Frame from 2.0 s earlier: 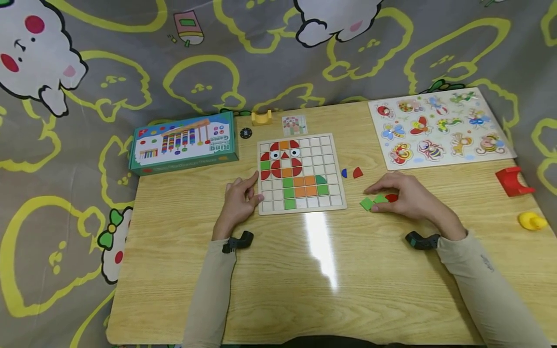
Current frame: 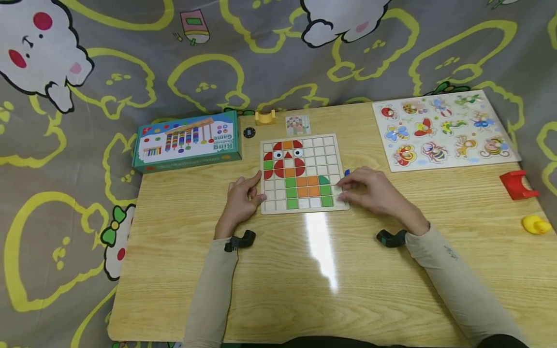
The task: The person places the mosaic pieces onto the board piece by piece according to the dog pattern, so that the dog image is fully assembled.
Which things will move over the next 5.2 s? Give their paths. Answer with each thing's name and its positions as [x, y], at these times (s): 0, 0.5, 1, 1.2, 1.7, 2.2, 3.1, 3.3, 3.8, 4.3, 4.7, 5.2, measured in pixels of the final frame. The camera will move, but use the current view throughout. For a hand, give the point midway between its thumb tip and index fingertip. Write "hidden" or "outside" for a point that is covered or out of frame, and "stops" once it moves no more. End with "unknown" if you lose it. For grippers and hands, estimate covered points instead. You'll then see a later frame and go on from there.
red quarter-circle mosaic tile: [361, 174] [361, 174] [357, 172] [357, 172] [353, 158] [327, 150] [310, 150] stops
right hand: [349, 191] [367, 175] [365, 174] [366, 173] [361, 157] [337, 146] [317, 144] [317, 148] [315, 151] [354, 150] [390, 192] [384, 193]

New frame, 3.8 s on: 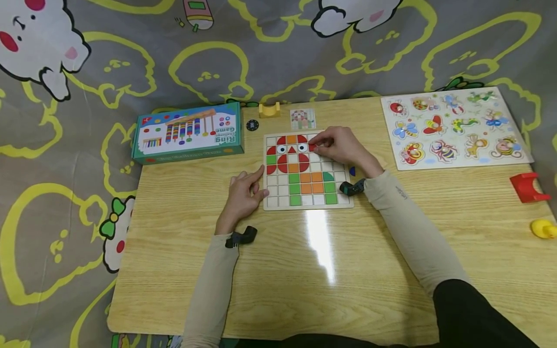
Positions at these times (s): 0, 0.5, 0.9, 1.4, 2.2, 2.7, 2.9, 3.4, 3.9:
green square mosaic tile: [390, 200] [390, 200] [390, 200] [385, 192] [321, 153] [314, 156] stops
right hand: [321, 147] [361, 147] [397, 191] [390, 192] [329, 156] [323, 157] [323, 157] [365, 158] [409, 199]

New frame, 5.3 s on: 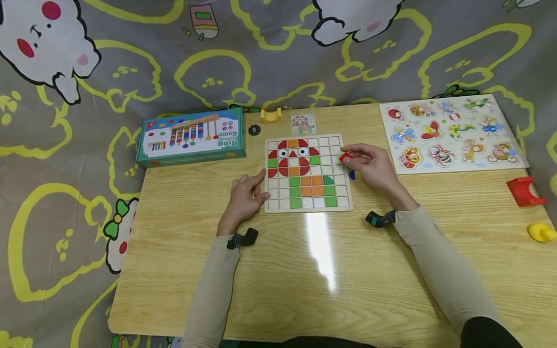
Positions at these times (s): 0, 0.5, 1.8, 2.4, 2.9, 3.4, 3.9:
red quarter-circle mosaic tile: [346, 158] [327, 158] [316, 168] stops
right hand: [351, 154] [336, 158] [331, 164] [366, 174] [361, 173] [364, 173] [356, 175]

